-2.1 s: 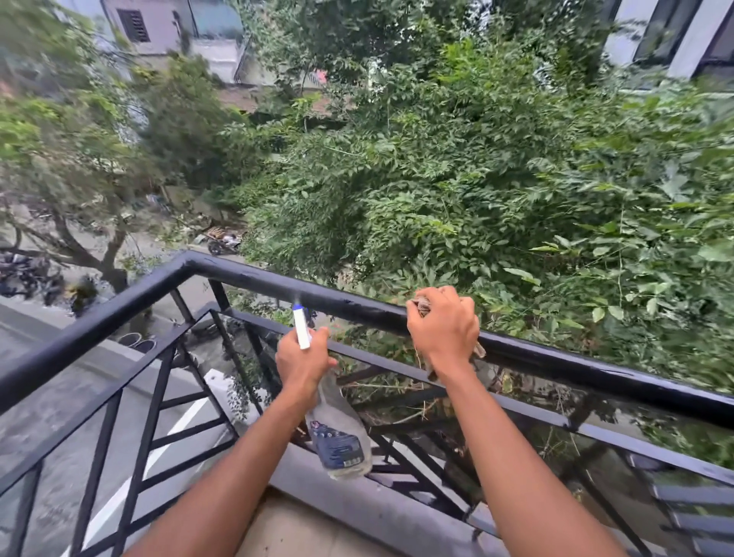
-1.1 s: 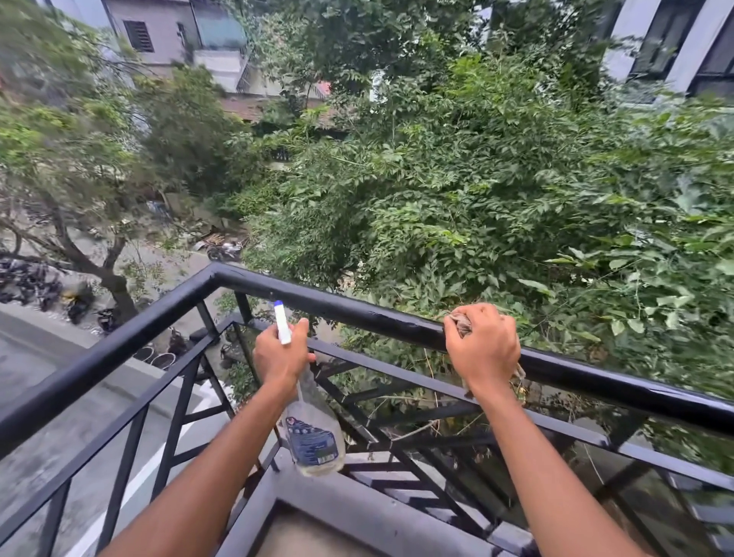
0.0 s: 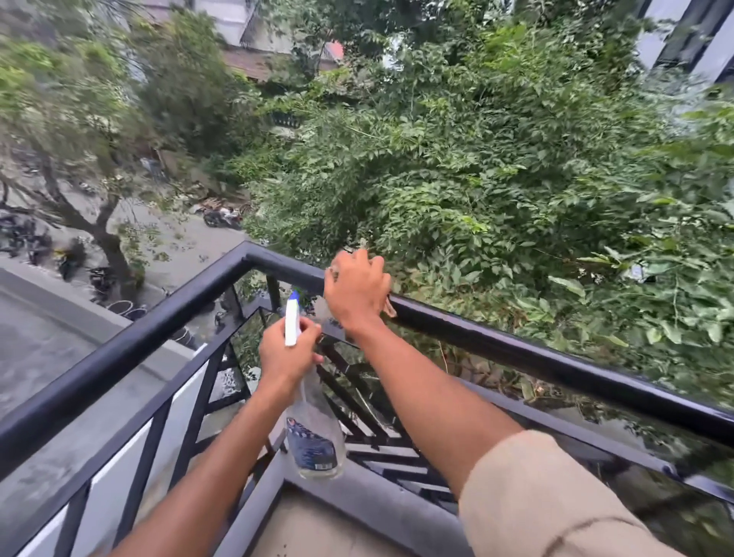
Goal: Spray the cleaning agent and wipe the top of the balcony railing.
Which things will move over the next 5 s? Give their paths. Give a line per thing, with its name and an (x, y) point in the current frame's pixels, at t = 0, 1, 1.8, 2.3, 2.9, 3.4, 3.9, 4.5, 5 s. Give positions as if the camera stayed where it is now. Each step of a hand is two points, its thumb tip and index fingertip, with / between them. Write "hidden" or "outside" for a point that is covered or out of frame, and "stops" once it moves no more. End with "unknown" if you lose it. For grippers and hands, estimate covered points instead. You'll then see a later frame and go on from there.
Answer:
clear spray bottle with blue label: (310, 413) (262, 382) (228, 381) (226, 371) (224, 370) (204, 351) (205, 351) (202, 373) (209, 411)
brownish cleaning rag: (358, 281) (365, 304) (299, 262) (299, 259) (295, 260) (267, 257) (269, 259) (246, 258) (253, 271)
left hand: (315, 327)/(315, 331) (269, 303)/(269, 302) (269, 305)/(264, 308) (255, 288)/(250, 299) (247, 280)/(235, 288) (229, 284)/(226, 270) (231, 290)/(218, 278) (238, 297)/(227, 298) (254, 321)/(247, 333)
right hand: (329, 269)/(338, 268) (321, 275)/(321, 276) (287, 252)/(297, 251) (284, 251)/(295, 249) (278, 245)/(295, 249) (232, 247)/(239, 247) (234, 247)/(241, 252) (236, 261)/(245, 249) (251, 266)/(257, 264)

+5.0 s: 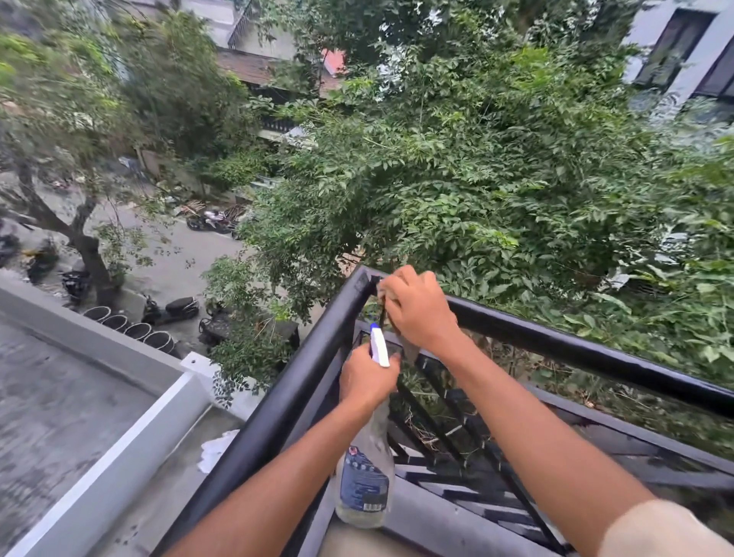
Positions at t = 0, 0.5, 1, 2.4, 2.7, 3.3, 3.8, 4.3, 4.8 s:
clear spray bottle with blue label: (367, 454) (370, 444) (373, 448) (378, 421) (378, 418) (374, 412) (376, 418) (375, 424) (368, 442)
brownish cleaning rag: (388, 299) (429, 388) (428, 369) (400, 320) (395, 323) (399, 320) (401, 325) (400, 320) (401, 350)
left hand: (402, 353)/(388, 365) (409, 341)/(402, 360) (407, 352)/(399, 369) (401, 328)/(393, 341) (401, 335)/(395, 338) (399, 325)/(395, 331) (401, 334)/(398, 336) (405, 344)/(401, 342) (399, 352)/(394, 359)
right hand: (389, 294)/(388, 290) (443, 352)/(434, 349) (433, 337)/(421, 346) (381, 320)/(385, 320) (391, 326)/(384, 325) (391, 318)/(384, 326) (391, 321)/(384, 331) (381, 320)/(387, 325) (389, 352)/(392, 332)

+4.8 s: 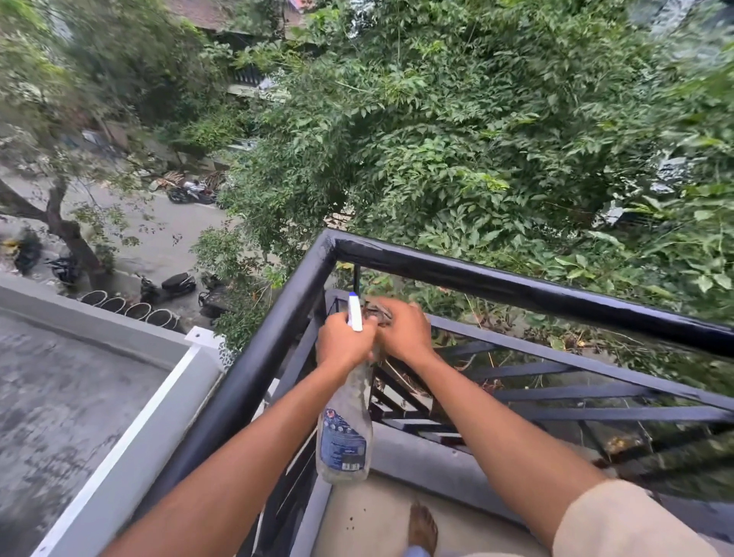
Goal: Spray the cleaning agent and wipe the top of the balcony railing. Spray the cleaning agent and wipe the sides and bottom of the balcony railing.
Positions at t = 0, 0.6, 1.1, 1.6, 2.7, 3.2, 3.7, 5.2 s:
clear spray bottle with blue label: (346, 416) (358, 432) (364, 435) (376, 434) (428, 453) (478, 464) (523, 481) (530, 480)
brownish cleaning rag: (378, 316) (414, 352) (425, 353) (438, 366) (494, 403) (548, 407) (588, 421) (637, 436)
left hand: (374, 319)/(369, 328) (379, 327)/(378, 342) (396, 328)/(393, 343) (404, 334)/(403, 348) (457, 353)/(453, 365) (501, 362)/(487, 370) (536, 374)/(529, 386) (607, 400)/(589, 407)
right hand: (365, 320)/(368, 298) (401, 356)/(409, 328) (411, 353)/(421, 327) (425, 367)/(436, 338) (479, 406)/(486, 375) (535, 412)/(539, 377) (577, 426)/(577, 393) (612, 433)/(631, 407)

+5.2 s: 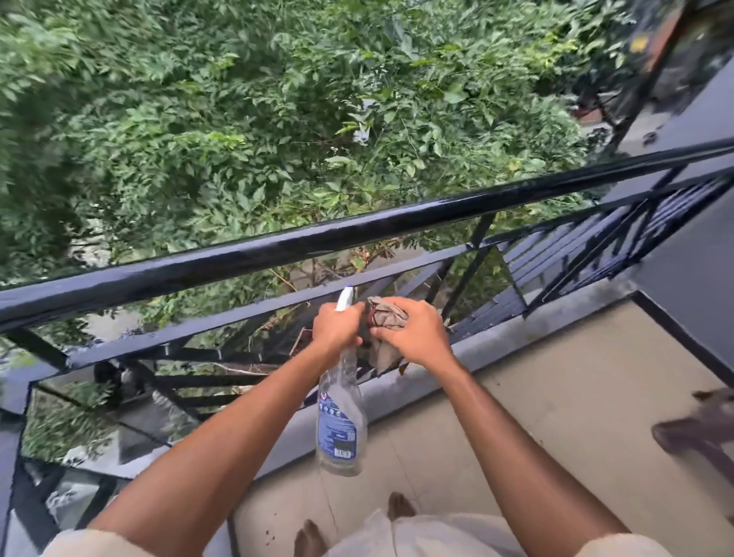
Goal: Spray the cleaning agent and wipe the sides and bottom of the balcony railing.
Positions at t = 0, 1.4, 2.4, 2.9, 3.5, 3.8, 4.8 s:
clear spray bottle with blue label: (341, 408) (436, 353) (444, 371) (421, 397) (399, 394) (366, 387) (192, 478)
brownish cleaning rag: (388, 322) (476, 282) (456, 247) (447, 250) (443, 250) (381, 270) (285, 303)
left hand: (363, 305)/(356, 318) (453, 273)/(452, 284) (445, 308)/(441, 301) (407, 308)/(403, 326) (409, 305)/(406, 316) (373, 298)/(370, 304) (175, 362)/(180, 368)
right hand: (372, 331)/(376, 302) (461, 286)/(467, 267) (472, 265)/(461, 250) (460, 258)/(450, 248) (457, 259)/(446, 253) (397, 279)/(376, 262) (286, 316)/(279, 292)

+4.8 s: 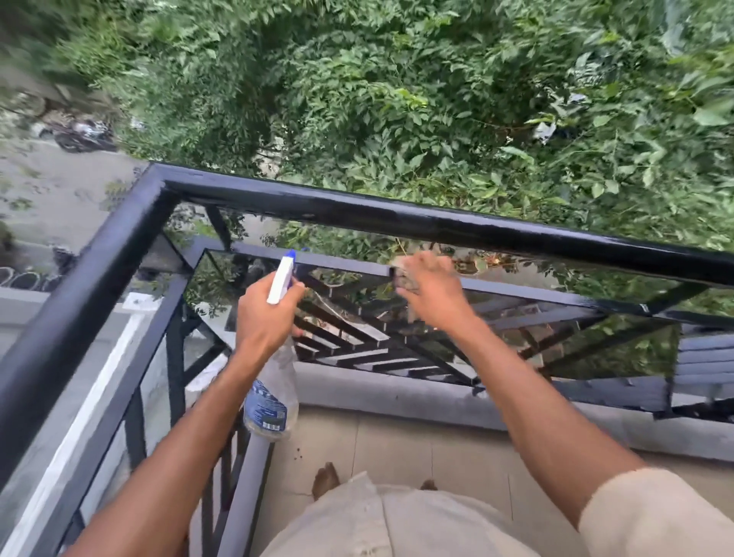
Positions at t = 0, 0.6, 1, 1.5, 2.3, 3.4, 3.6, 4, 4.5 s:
clear spray bottle with blue label: (273, 385) (214, 384) (214, 361) (227, 344) (221, 374) (255, 366) (259, 366) (257, 348) (264, 346)
brownish cleaning rag: (404, 276) (322, 264) (257, 252) (246, 253) (271, 274) (298, 260) (303, 264) (306, 263) (306, 283)
left hand: (298, 284)/(300, 291) (218, 292)/(219, 295) (212, 271)/(214, 272) (221, 264)/(225, 262) (235, 281)/(237, 283) (271, 286)/(267, 291) stops
right hand: (400, 288)/(403, 263) (320, 273)/(317, 262) (277, 264)/(260, 242) (259, 260)/(243, 245) (279, 280)/(255, 262) (291, 267)/(287, 246) (291, 265)/(295, 256) (292, 266)/(288, 247) (293, 290)/(283, 268)

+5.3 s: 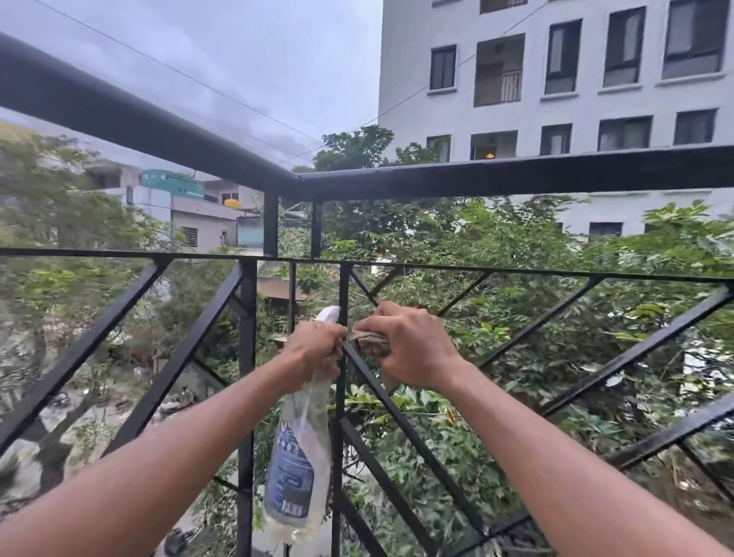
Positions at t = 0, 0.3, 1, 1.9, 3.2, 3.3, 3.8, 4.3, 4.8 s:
clear spray bottle with blue label: (302, 448) (302, 470) (291, 547) outside outside outside outside outside outside
brownish cleaning rag: (372, 343) (371, 362) (366, 446) (354, 553) outside outside outside outside outside
left hand: (344, 333)/(346, 346) (344, 351)/(343, 363) (337, 405)/(335, 421) (322, 542)/outside outside outside outside outside outside
right hand: (368, 346)/(354, 327) (372, 366)/(352, 344) (373, 448)/(349, 428) outside/(343, 544) outside (297, 551)/(294, 544) outside outside outside/(309, 549)

